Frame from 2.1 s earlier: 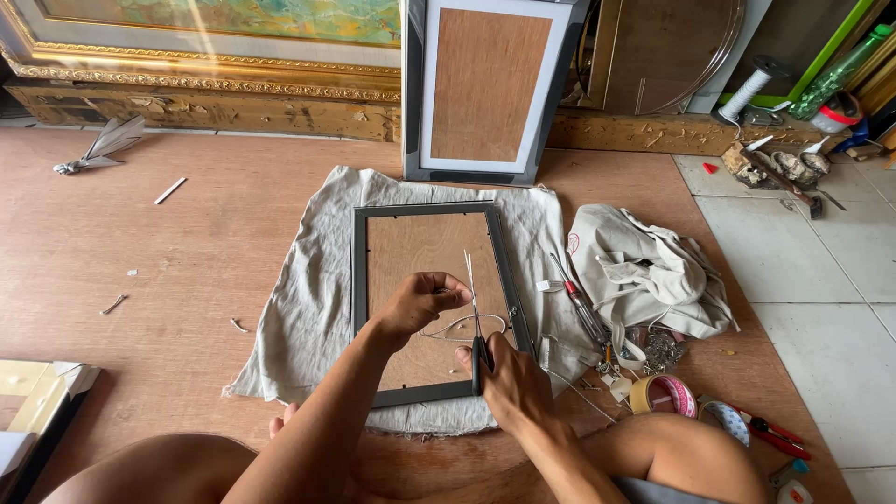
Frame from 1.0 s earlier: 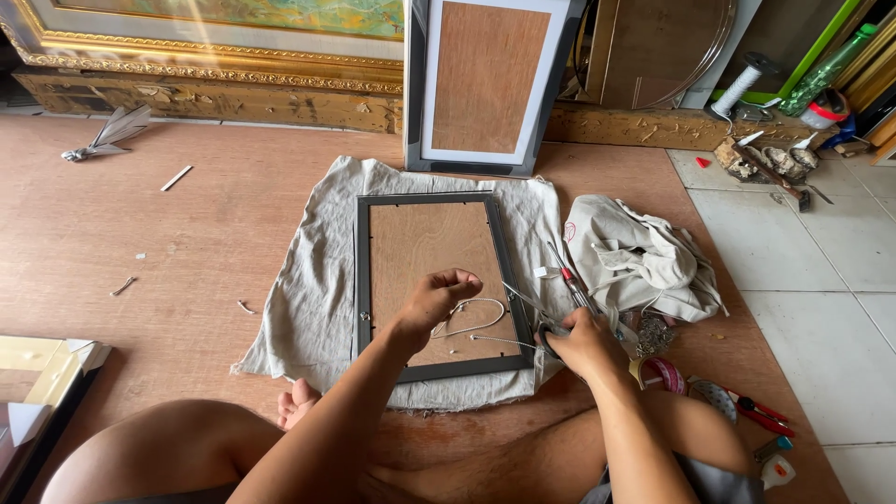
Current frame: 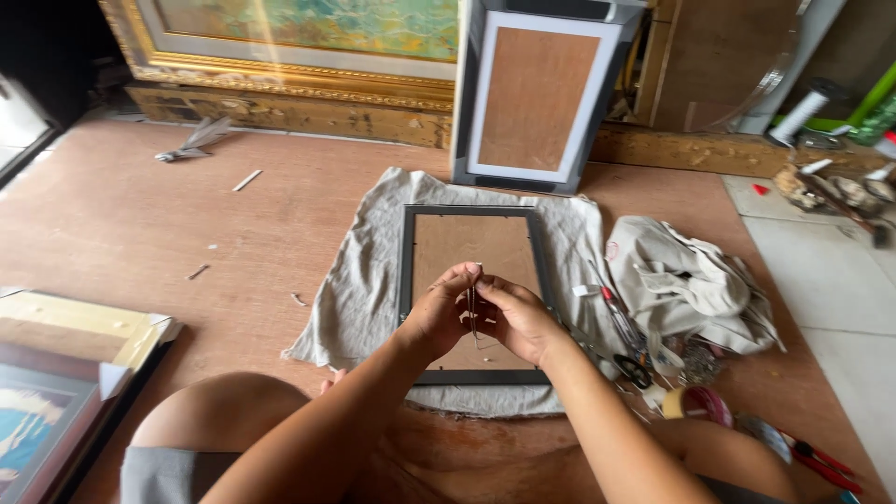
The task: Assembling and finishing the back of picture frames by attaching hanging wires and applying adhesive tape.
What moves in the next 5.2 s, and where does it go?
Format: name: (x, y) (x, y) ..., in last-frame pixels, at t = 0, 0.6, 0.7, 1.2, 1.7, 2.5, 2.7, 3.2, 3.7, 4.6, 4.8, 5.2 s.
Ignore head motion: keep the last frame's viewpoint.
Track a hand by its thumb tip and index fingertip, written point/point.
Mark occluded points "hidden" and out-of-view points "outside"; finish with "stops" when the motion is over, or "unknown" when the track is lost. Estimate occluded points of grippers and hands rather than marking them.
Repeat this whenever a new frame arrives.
white hanging cord: (473, 311) (485, 332) (485, 334) (473, 357) (465, 354) (505, 333) (504, 330) (503, 326) (446, 327) (429, 300) (447, 316) (458, 325)
left hand: (478, 264)/(478, 269) (391, 309)/(384, 298) (404, 310)/(389, 296) (421, 324)/(426, 323) (417, 330)/(427, 321) (413, 327)/(419, 323) (414, 330)/(420, 322) (412, 328)/(421, 318) (417, 264)/(421, 265) (416, 250)/(410, 251) (450, 278)/(442, 282) (465, 308)/(462, 300)
right hand: (471, 282)/(474, 285) (481, 291)/(486, 291) (482, 294)/(487, 295) (450, 309)/(454, 314) (448, 310)/(449, 317) (432, 329)/(436, 331) (433, 331)/(435, 337) (424, 325)/(429, 326) (455, 335)/(456, 336) (447, 293)/(453, 293) (480, 285)/(477, 291) (481, 298)/(465, 284)

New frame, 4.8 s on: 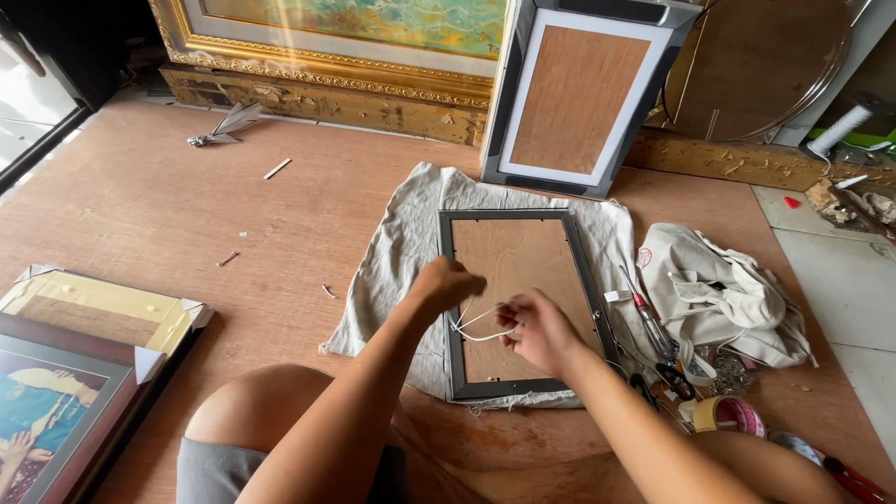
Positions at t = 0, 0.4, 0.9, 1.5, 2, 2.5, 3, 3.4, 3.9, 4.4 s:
white hanging cord: (479, 328) (491, 338) (525, 310) (505, 320) (525, 298) (536, 329) (486, 338) (473, 334) stops
dark grey picture frame with plywood back: (521, 300) (521, 300) (521, 300) (495, 303) stops
left hand: (484, 289)/(474, 292) (499, 321)/(496, 312) (470, 282)/(458, 276) (451, 285)/(423, 291) (439, 298)/(417, 290) (526, 323)/(531, 320) (558, 322)/(561, 325) (563, 315)/(558, 317) stops
right hand: (515, 298)/(511, 303) (517, 311)/(499, 295) (600, 275)/(586, 273) (592, 304)/(581, 303) (575, 277)/(560, 274) (590, 309)/(587, 296) (581, 326)/(584, 333) (582, 326)/(581, 334) (576, 327)/(580, 333) (574, 323)/(577, 328)

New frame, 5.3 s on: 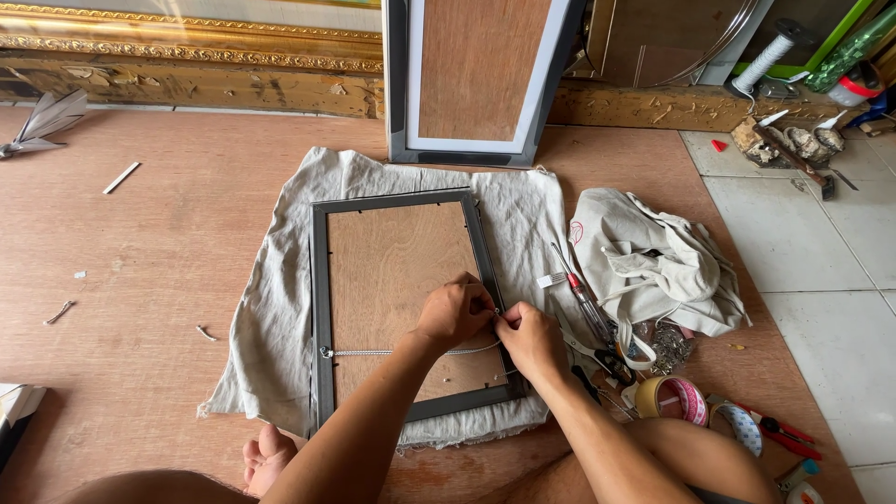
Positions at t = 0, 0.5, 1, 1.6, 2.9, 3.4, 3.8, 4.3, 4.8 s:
white hanging cord: (388, 351) (386, 352) (391, 339) (389, 338) (387, 336) (402, 333) (395, 335) stops
left hand: (487, 318)/(485, 310) (485, 315)/(492, 307) (502, 294)/(505, 292) (494, 315)/(493, 308) (484, 319)/(483, 311) (486, 309)/(488, 308) (484, 307)/(487, 304) (482, 312)/(485, 306) (483, 315)/(483, 310)
right hand: (498, 323)/(506, 329) (491, 321)/(503, 328) (500, 305)/(498, 303) (498, 301)/(496, 299) (501, 320)/(503, 322) (500, 328)/(500, 331) (497, 326)/(496, 332) (500, 320)/(501, 320) (495, 327)/(500, 327)

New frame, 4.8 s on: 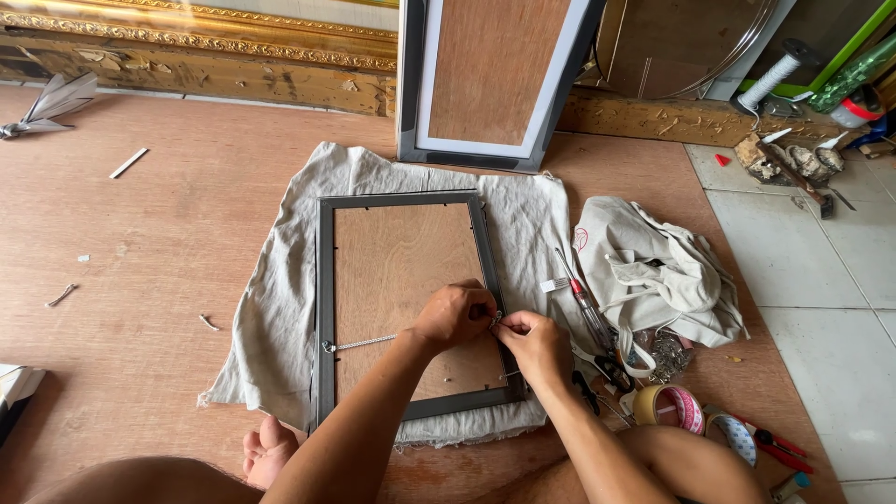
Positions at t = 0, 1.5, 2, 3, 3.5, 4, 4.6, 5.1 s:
right hand: (499, 333)/(503, 333) (498, 335)/(499, 329) (496, 332)/(497, 328) (508, 323)/(513, 331) (502, 325)/(498, 324) (497, 324)/(504, 322) (504, 319)/(507, 313) (507, 318)/(517, 314)

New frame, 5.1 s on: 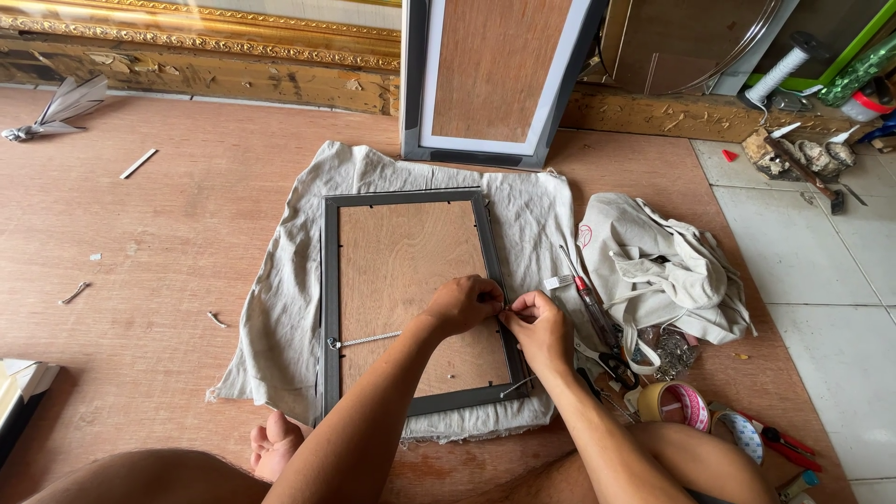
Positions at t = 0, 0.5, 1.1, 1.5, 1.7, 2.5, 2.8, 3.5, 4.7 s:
right hand: (507, 313)/(517, 310) (507, 311)/(516, 301) (505, 318)/(519, 315) (501, 314)/(523, 309) (501, 316)/(516, 303) (504, 310)/(526, 309) (507, 311)/(525, 308) (508, 314)/(525, 309) (505, 312)/(504, 294)

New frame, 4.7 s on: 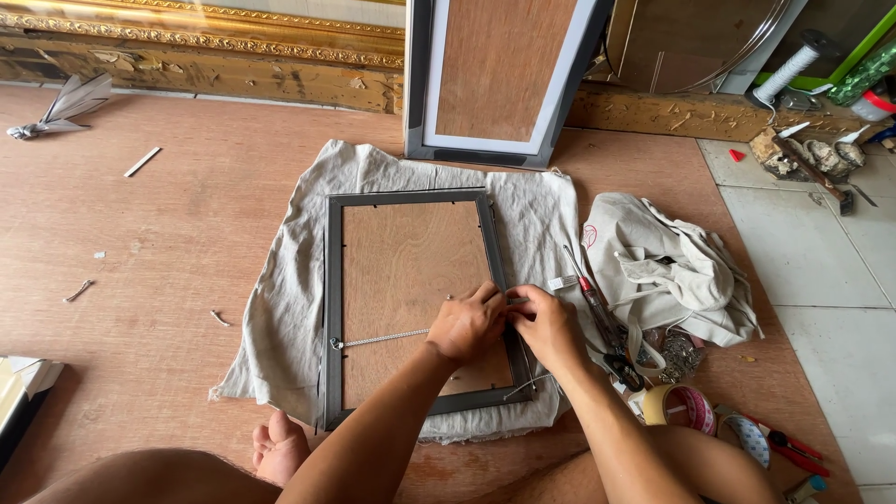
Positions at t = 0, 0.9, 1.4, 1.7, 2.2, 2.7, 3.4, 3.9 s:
right hand: (511, 314)/(509, 295) (511, 323)/(514, 307) (520, 312)/(511, 299) (512, 314)/(511, 297) (519, 315)/(532, 308) (515, 318)/(520, 302) (516, 317)/(511, 303) (520, 312)/(515, 314)

